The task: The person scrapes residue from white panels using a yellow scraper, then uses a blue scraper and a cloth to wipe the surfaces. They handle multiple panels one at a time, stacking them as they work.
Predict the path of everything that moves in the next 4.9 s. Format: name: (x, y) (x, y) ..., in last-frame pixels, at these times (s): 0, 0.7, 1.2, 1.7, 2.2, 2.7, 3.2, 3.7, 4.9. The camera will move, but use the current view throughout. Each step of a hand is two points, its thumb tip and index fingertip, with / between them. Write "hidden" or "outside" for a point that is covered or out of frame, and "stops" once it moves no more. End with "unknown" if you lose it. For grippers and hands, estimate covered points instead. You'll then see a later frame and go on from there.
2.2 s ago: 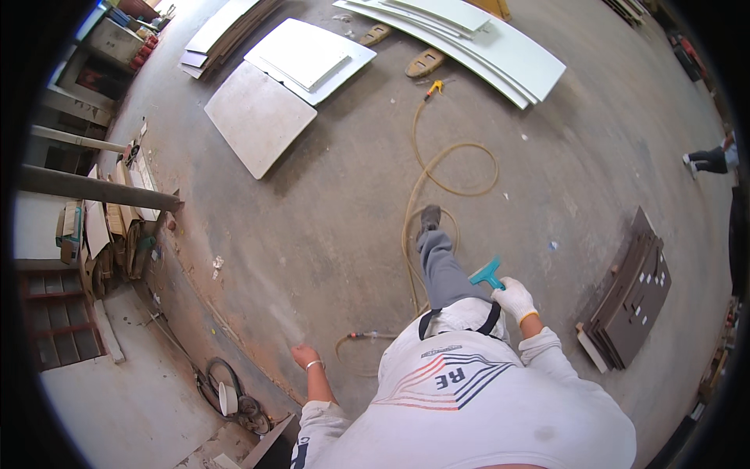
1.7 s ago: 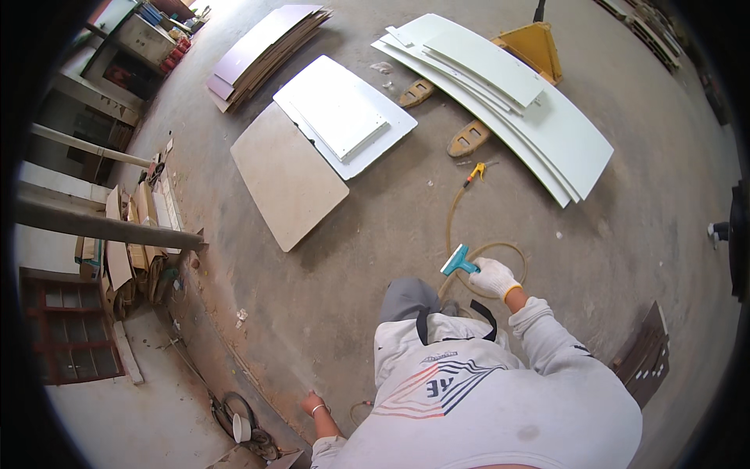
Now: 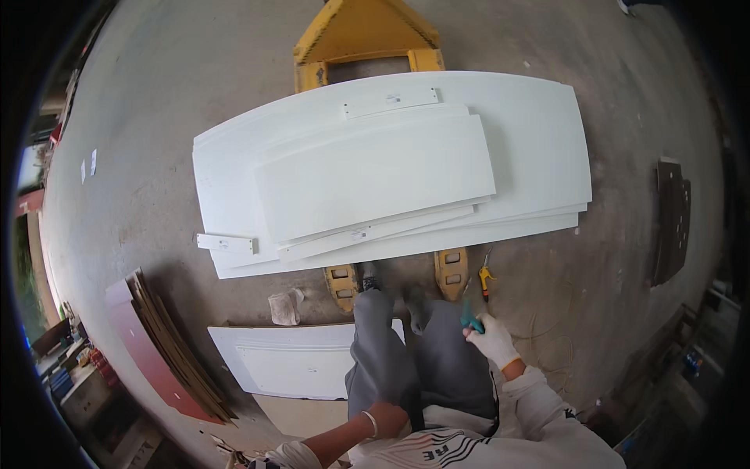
teal hand scraper: (470, 319) (485, 199) (490, 159) (479, 116) (483, 117) (463, 120) (358, 137) (284, 159) (275, 220)
left hand: (395, 426)/(395, 424) (374, 218)/(390, 196) (370, 211)/(396, 197) (374, 209)/(397, 193) (379, 210)/(399, 195) (381, 210)/(401, 196) (384, 215)/(393, 198) (335, 225)/(337, 211) (339, 225)/(340, 210)
right hand: (471, 341)/(475, 336) (486, 219)/(491, 201) (495, 176)/(498, 163) (488, 127)/(487, 116) (492, 128)/(491, 118) (477, 129)/(467, 118) (374, 136)/(364, 131) (295, 153)/(286, 153) (276, 203)/(272, 212)

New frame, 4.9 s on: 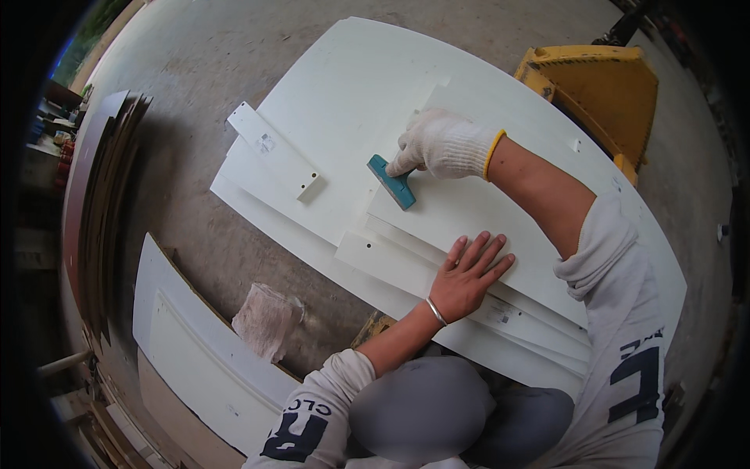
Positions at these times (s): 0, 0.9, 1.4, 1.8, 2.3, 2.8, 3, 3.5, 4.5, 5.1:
teal hand scraper: (393, 182) (447, 230) (632, 357) (633, 356) (622, 351) (548, 302) (496, 271) (393, 209) (513, 333) (541, 352)
left hand: (480, 274)/(510, 255) (464, 304)/(492, 275) (390, 256)/(420, 222) (421, 283)/(458, 260) (345, 224)/(325, 186) (326, 262)/(321, 234) (334, 299)/(334, 272) (373, 334)/(380, 314) (378, 244)/(398, 206) (418, 286)/(448, 254)
right hand: (425, 159)/(399, 167) (489, 238)/(463, 225) (631, 373)/(635, 353) (638, 371)/(638, 356) (631, 363)/(626, 349) (574, 316)/(556, 297) (533, 288)/(507, 264) (430, 219)/(408, 199) (536, 351)/(526, 329) (553, 368)/(554, 347)

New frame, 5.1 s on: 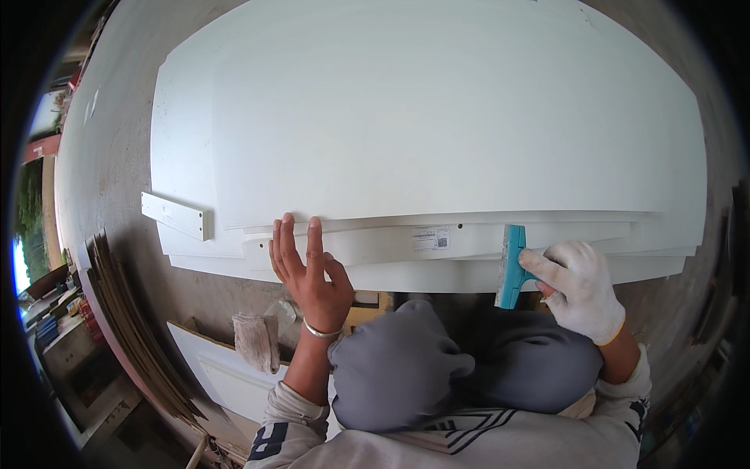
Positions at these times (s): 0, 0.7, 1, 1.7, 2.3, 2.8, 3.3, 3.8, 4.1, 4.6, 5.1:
teal hand scraper: (513, 269) (529, 207) (541, 217) (317, 212) (334, 211) (248, 214) (320, 245) (592, 319) (567, 342) (565, 341) (552, 349)
left hand: (319, 260)/(314, 216) (323, 278)/(315, 242) (269, 275)/(240, 255) (263, 244)/(238, 218) (265, 242)/(240, 215) (259, 251)/(243, 216) (267, 284)/(246, 263) (308, 230)/(289, 188) (305, 242)/(299, 199) (284, 303)/(274, 281) (316, 336)/(308, 320)
right hand: (546, 280)/(526, 258) (571, 228)/(542, 198) (582, 237)/(553, 210) (368, 216)/(330, 195) (385, 222)/(345, 196) (266, 214)/(268, 195) (365, 243)/(322, 235) (582, 332)/(601, 320) (557, 348)/(569, 348) (561, 341)/(558, 343) (541, 343)/(541, 341)

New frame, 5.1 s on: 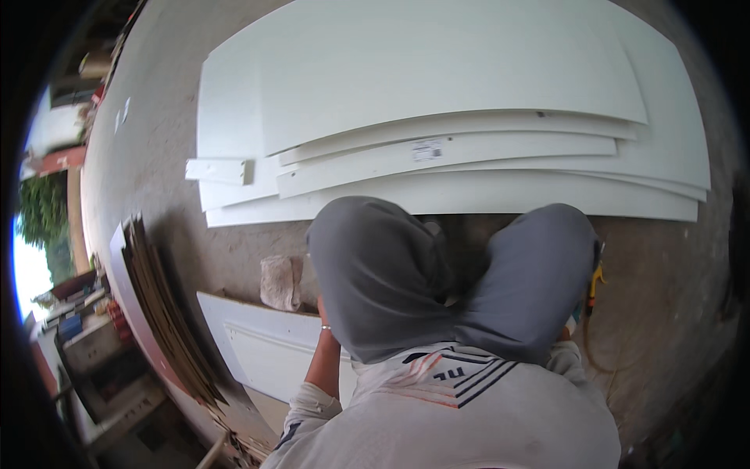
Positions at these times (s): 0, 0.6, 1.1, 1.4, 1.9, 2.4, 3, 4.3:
pinkish-grey cloth: (280, 283) (282, 290) (232, 296) (222, 240) (231, 229) (223, 231) (299, 98) (257, 55)
clear plastic bottle with green cap: (306, 281) (310, 277) (298, 272) (258, 253) (192, 259) (199, 274) (303, 249) (276, 243)
left hand: (338, 289)/(331, 275) (308, 279)/(293, 279) (300, 258)/(278, 257) (277, 268)/(260, 271) (182, 264)/(181, 258) (188, 282)/(188, 278) (308, 245)/(297, 250) (460, 130)/(447, 87)
right hand: (564, 308)/(565, 308) (638, 191)/(648, 165) (282, 288)/(233, 283) (240, 210)/(244, 214) (242, 195)/(238, 198) (237, 192)/(227, 196) (330, 39)/(317, 51) (257, 81)/(255, 67)

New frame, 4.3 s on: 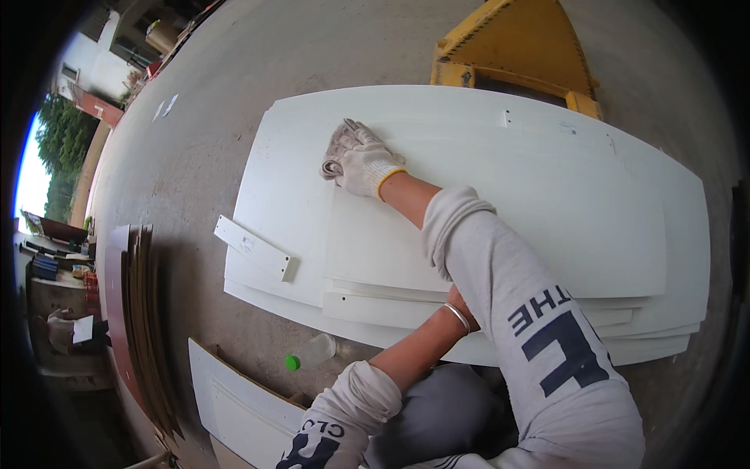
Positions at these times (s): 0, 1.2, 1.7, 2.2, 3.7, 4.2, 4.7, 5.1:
pinkish-grey cloth: (345, 150) (645, 183) (660, 209) (652, 189) (652, 267) (657, 281) (640, 216) (619, 239)
left hand: (518, 301)/(517, 255) (486, 289)/(488, 244) (496, 288)/(504, 245) unknown
right hand: (335, 177)/(335, 157) (639, 176)/(643, 174) (648, 211)/(660, 205) (648, 184)/(653, 186) (639, 277)/(656, 270) (635, 294)/(648, 275) (629, 227)/(641, 215) (611, 262)/(613, 235)

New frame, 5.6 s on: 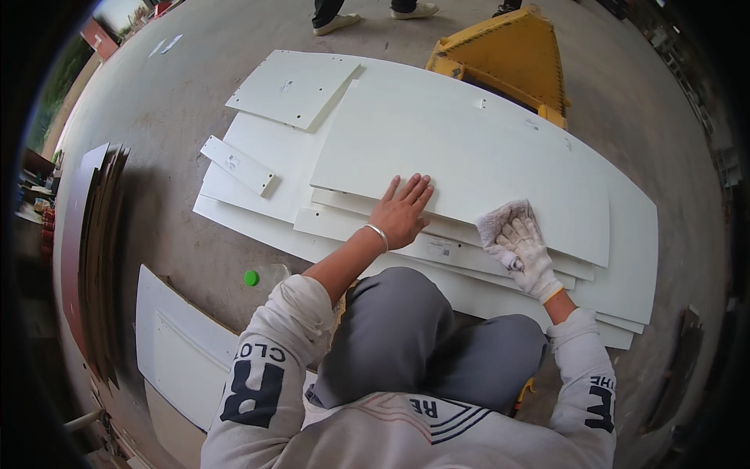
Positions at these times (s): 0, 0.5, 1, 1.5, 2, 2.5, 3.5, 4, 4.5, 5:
pinkish-grey cloth: (506, 232) (428, 206) (397, 182) (438, 201) (377, 195) (376, 196) (507, 226) (517, 230) (446, 206) (600, 265)
medium-sized white rectangular panel: (471, 164) (471, 164) (475, 165) (474, 163) (467, 168) (464, 170) (478, 178) stops
left hand: (424, 220)/(429, 185) (318, 200)/(307, 173) (318, 195)/(313, 177) (316, 193)/(318, 176) (292, 192)/(319, 175) (290, 195)/(319, 179) (367, 211)/(381, 178) (360, 202)/(381, 175) (353, 197)/(379, 171) (350, 195)/(373, 169)
right hand: (509, 264)/(501, 236) (438, 237)/(419, 214) (411, 203)/(395, 177) (448, 226)/(429, 206) (379, 226)/(364, 205) (374, 227)/(367, 205) (503, 260)/(498, 231) (510, 257)/(508, 235) (434, 243)/(433, 208) (586, 280)/(598, 260)

